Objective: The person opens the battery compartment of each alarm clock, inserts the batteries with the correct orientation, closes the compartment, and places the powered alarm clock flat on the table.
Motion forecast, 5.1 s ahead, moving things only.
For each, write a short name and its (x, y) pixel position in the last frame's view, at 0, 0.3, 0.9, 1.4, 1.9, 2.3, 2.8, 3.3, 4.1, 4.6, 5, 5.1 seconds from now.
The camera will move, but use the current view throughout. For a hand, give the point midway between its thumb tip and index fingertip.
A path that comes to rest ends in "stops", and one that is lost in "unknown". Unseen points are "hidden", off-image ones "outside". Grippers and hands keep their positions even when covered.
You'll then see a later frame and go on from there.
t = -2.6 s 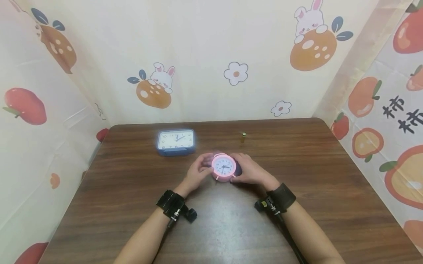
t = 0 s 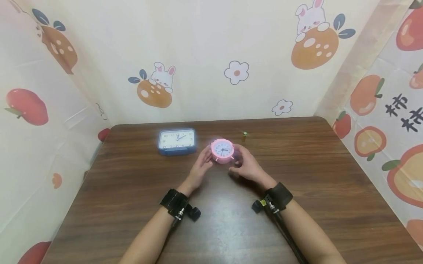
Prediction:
left hand: (210, 154) (211, 154) (205, 152) (202, 153) (197, 151) (184, 145) (159, 136) (146, 135) (146, 136) (151, 140) stops
right hand: (231, 158) (231, 158) (233, 158) (233, 158) (235, 159) (229, 162) (212, 173) (200, 170) (185, 149) stops

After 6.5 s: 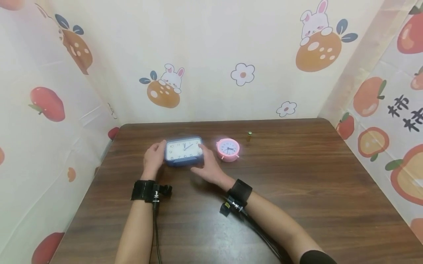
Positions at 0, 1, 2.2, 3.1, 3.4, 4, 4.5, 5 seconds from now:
blue rectangular alarm clock: (184, 151) (187, 158) (190, 165) (192, 166) (190, 167) (190, 166) (192, 163) (196, 162)
left hand: (161, 142) (163, 147) (171, 150) (172, 151) (172, 151) (173, 155) (177, 154) (179, 155)
right hand: (195, 156) (200, 160) (208, 169) (211, 169) (210, 169) (210, 167) (211, 162) (211, 158)

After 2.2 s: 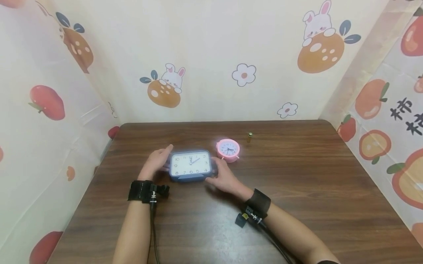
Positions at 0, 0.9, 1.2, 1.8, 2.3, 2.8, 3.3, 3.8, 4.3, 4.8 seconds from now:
blue rectangular alarm clock: (190, 166) (192, 167) (190, 167) (190, 167) (192, 164) (196, 162) stops
left hand: (171, 150) (172, 151) (172, 151) (173, 155) (177, 154) (179, 155) (184, 156) (185, 153) (186, 151) (185, 147)
right hand: (208, 170) (211, 170) (210, 170) (210, 167) (211, 163) (211, 159) (210, 158) (209, 158) (207, 160) (206, 160)

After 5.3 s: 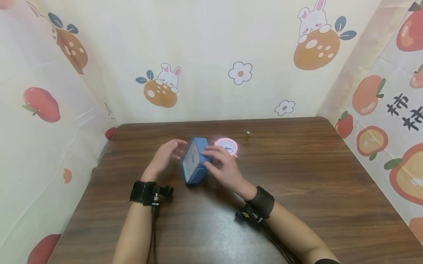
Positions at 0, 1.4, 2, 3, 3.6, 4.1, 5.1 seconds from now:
left hand: (181, 142) (194, 148) (195, 150) (195, 154) (195, 156) (197, 157) (190, 157)
right hand: (203, 159) (201, 160) (200, 160) (201, 159) (201, 159) (200, 164) (199, 171)

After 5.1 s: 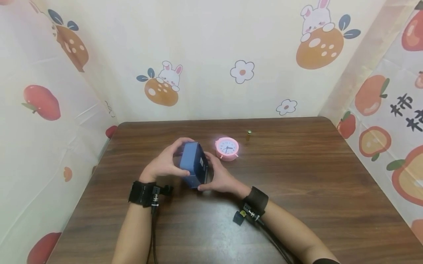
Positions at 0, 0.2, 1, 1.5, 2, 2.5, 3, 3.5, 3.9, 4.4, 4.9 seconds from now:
blue rectangular alarm clock: (194, 164) (194, 164) (192, 167) (192, 168) (193, 171) (193, 172) (194, 175) (193, 176) stops
left hand: (191, 157) (190, 157) (183, 159) (180, 161) (180, 165) (180, 169) stops

